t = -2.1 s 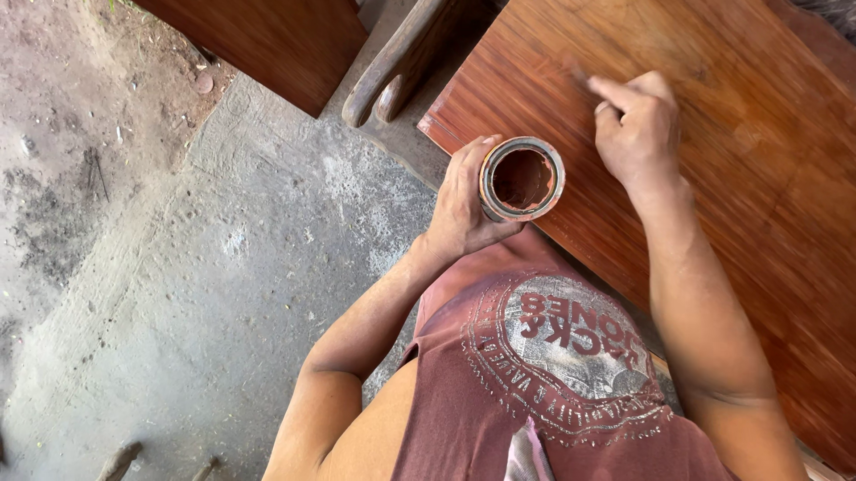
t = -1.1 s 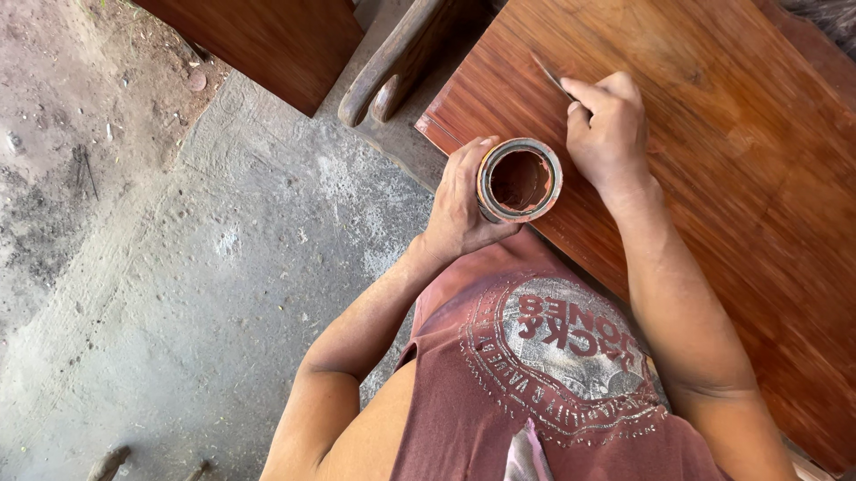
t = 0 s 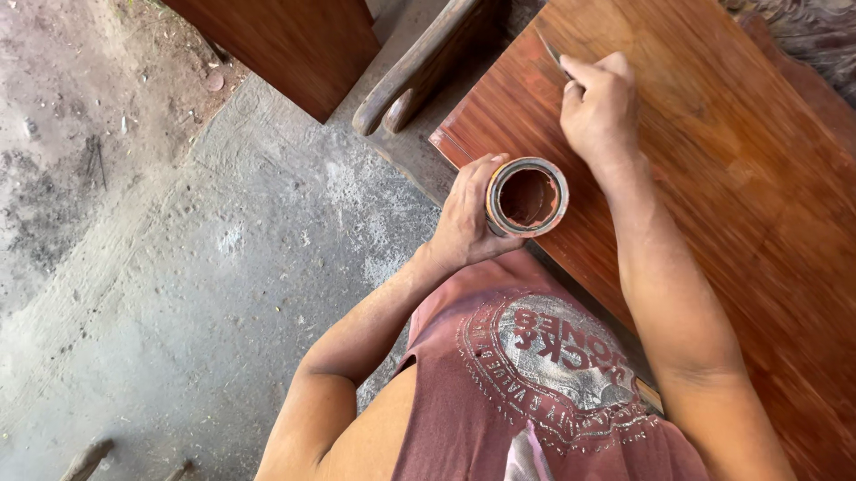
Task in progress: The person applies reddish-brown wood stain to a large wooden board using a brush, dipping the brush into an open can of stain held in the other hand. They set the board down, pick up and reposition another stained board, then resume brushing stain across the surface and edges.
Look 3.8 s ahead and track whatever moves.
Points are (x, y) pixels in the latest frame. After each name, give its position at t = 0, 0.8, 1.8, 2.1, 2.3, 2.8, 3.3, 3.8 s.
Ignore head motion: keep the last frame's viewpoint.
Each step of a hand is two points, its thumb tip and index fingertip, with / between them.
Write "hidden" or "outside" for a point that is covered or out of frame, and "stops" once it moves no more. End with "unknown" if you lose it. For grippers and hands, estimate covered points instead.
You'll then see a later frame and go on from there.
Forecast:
open yellow can of reddish-brown stain: (527, 198) (530, 200) (368, 201) (315, 189) (321, 193) (402, 165) (483, 159) (490, 162)
small knife with stained blade: (556, 57) (544, 50) (469, 147) (481, 168) (558, 176) (702, 318) (679, 362) (546, 326)
left hand: (527, 233)/(501, 159) (530, 234)/(500, 162) (411, 222)/(336, 173) (365, 203)/(282, 175) (371, 216)/(286, 179) (431, 213)/(367, 132) (500, 196)/(471, 128) (481, 213)/(488, 118)
right hand: (569, 84)/(557, 62) (562, 80)/(552, 60) (512, 152)/(496, 136) (519, 184)/(503, 173) (579, 192)/(571, 178) (700, 338)/(706, 326) (673, 385)/(677, 371) (543, 354)/(551, 342)

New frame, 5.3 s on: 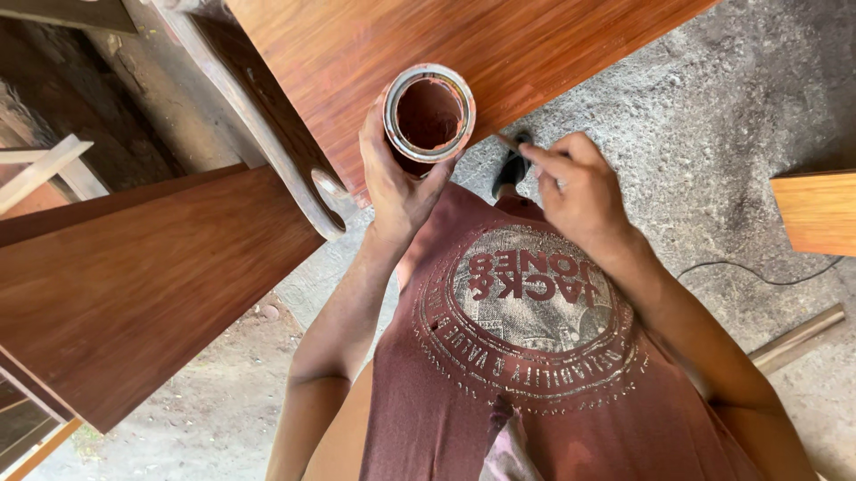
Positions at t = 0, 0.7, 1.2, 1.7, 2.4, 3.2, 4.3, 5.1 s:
open yellow can of reddish-brown stain: (428, 118) (419, 120) (420, 122) (420, 122) (539, 38) outside (541, 7) (537, 10)
small knife with stained blade: (514, 144) (560, 114) (651, 45) (553, 125) (668, 44) outside outside outside
left hand: (455, 149)/(380, 98) (445, 154)/(372, 103) (440, 157)/(374, 101) (446, 154)/(360, 100) (589, 65)/(510, 13) (719, 46)/outside (589, 4)/(509, 5) (586, 7)/(504, 6)
right hand: (555, 159)/(543, 141) (591, 130)/(577, 110) (640, 92)/(635, 65) (583, 144)/(565, 125) (698, 65)/(685, 55) outside outside outside

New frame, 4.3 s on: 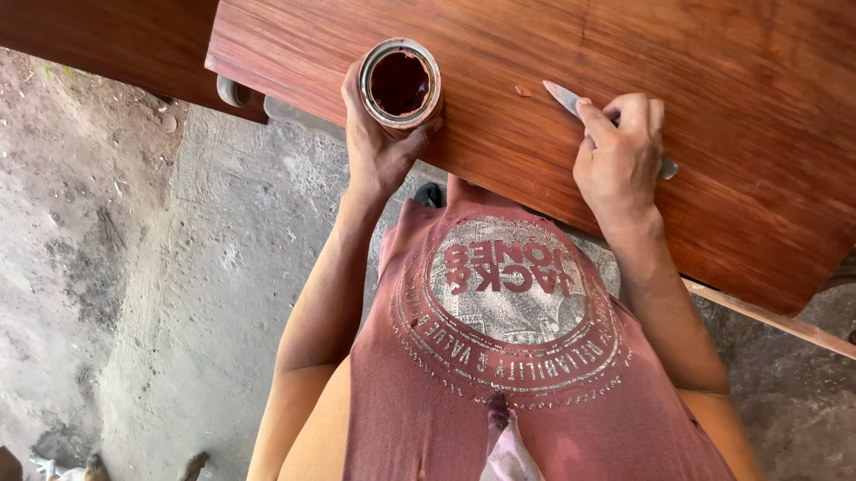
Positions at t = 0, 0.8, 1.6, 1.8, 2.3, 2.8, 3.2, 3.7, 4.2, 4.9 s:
open yellow can of reddish-brown stain: (400, 86) (395, 84) (400, 82) (401, 83) (405, 84) (408, 83) (406, 83) (411, 81) (412, 91) (482, 139)
small knife with stained blade: (572, 103) (538, 118) (527, 90) (529, 90) (490, 73) (485, 66) (517, 69) (505, 60) (494, 49) (718, 252)
left hand: (437, 123)/(375, 57) (433, 122)/(371, 54) (436, 119)/(372, 51) (438, 121)/(372, 52) (440, 122)/(376, 53) (445, 121)/(384, 53) (441, 120)/(383, 52) (444, 120)/(382, 53) (447, 131)/(382, 59) (497, 182)/(463, 75)
right hand: (578, 122)/(574, 110) (566, 131)/(557, 115) (548, 111)/(537, 94) (544, 113)/(533, 97) (510, 94)/(499, 75) (505, 90)/(490, 73) (539, 86)/(525, 72) (538, 75)/(526, 62) (520, 73)/(507, 56) (713, 279)/(716, 268)

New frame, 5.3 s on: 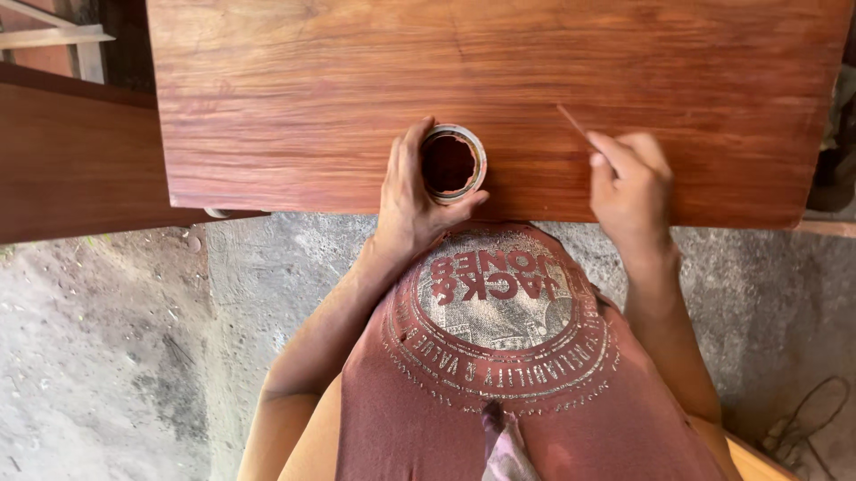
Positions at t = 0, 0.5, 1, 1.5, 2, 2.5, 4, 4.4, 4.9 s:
open yellow can of reddish-brown stain: (451, 163) (457, 158) (446, 167) (494, 155) (500, 148) stops
small knife with stained blade: (579, 130) (487, 96) (504, 149) (701, 227) (612, 227) (649, 219) (717, 176) (811, 95) (805, 66)
left hand: (481, 196)/(424, 115) (486, 193)/(432, 113) (474, 209)/(427, 121) (504, 189)/(487, 106) (513, 178)/(496, 97) (514, 178)/(497, 93) (513, 170)/(496, 91) (519, 173)/(498, 89) (518, 174)/(497, 92)
right hand: (600, 155)/(594, 136) (514, 108)/(500, 101) (532, 158)/(515, 148) (699, 252)/(705, 232) (624, 261)/(629, 235) (634, 256)/(641, 233) (702, 215)/(715, 190) (803, 132)/(820, 104) (790, 102)/(799, 80)

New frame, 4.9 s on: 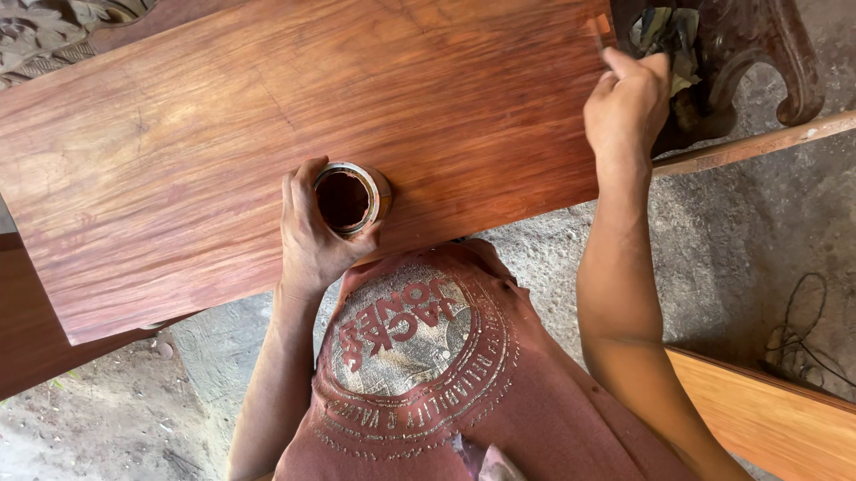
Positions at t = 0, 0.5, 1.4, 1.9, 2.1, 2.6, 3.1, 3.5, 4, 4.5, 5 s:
open yellow can of reddish-brown stain: (350, 199) (353, 196) (360, 189) (368, 178) (369, 174) (373, 163) (311, 238) (383, 282) (431, 292) (521, 216) hidden
small knife with stained blade: (602, 44) (582, 43) outside outside (427, 31) (414, 136) (419, 198) (373, 248) (429, 261) hidden hidden
left hand: (377, 219)/(320, 158) (376, 219)/(321, 157) (383, 214)/(328, 153) (390, 209)/(330, 145) (390, 205)/(327, 143) (391, 204)/(327, 154) (323, 267)/(238, 246) (358, 338)/(306, 280) (404, 344)/(386, 281) (423, 303)/(398, 264) (452, 292)/(422, 252)
right hand: (603, 77)/(603, 57) (598, 74)/(591, 53) outside (462, 12)/outside (453, 27)/(436, 15) (435, 151)/(409, 141) (424, 227)/(402, 220) (339, 323)/(342, 259) (399, 334)/(416, 265) (497, 217)/(530, 185) (472, 164)/(488, 135)

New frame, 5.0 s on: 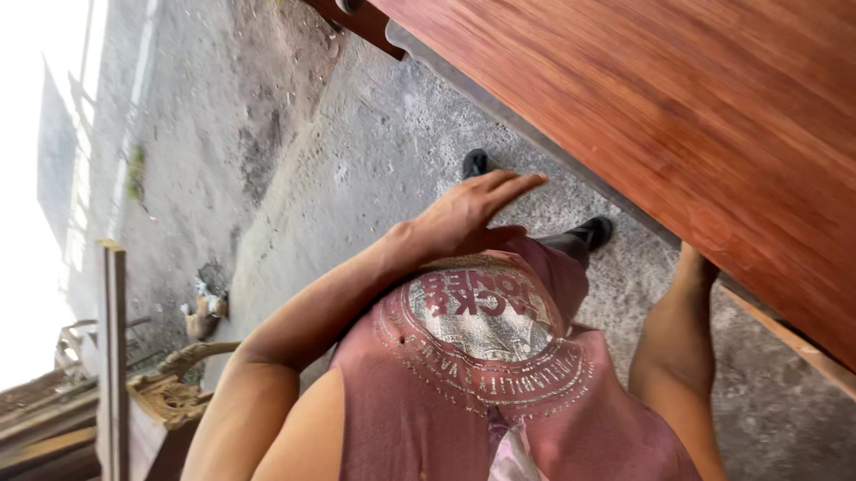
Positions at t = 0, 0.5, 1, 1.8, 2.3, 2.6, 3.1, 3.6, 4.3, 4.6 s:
large reddish-brown wooden board: (689, 114) (731, 62) (598, 93) (500, 324) outside outside outside outside outside outside
left hand: (520, 235)/(542, 176) (508, 100)/(510, 81) (449, 55)/(476, 35) (327, 289)/(361, 273) outside outside outside outside outside outside
right hand: (694, 171)/(752, 166) outside (666, 401)/(690, 352) outside outside outside outside outside outside outside

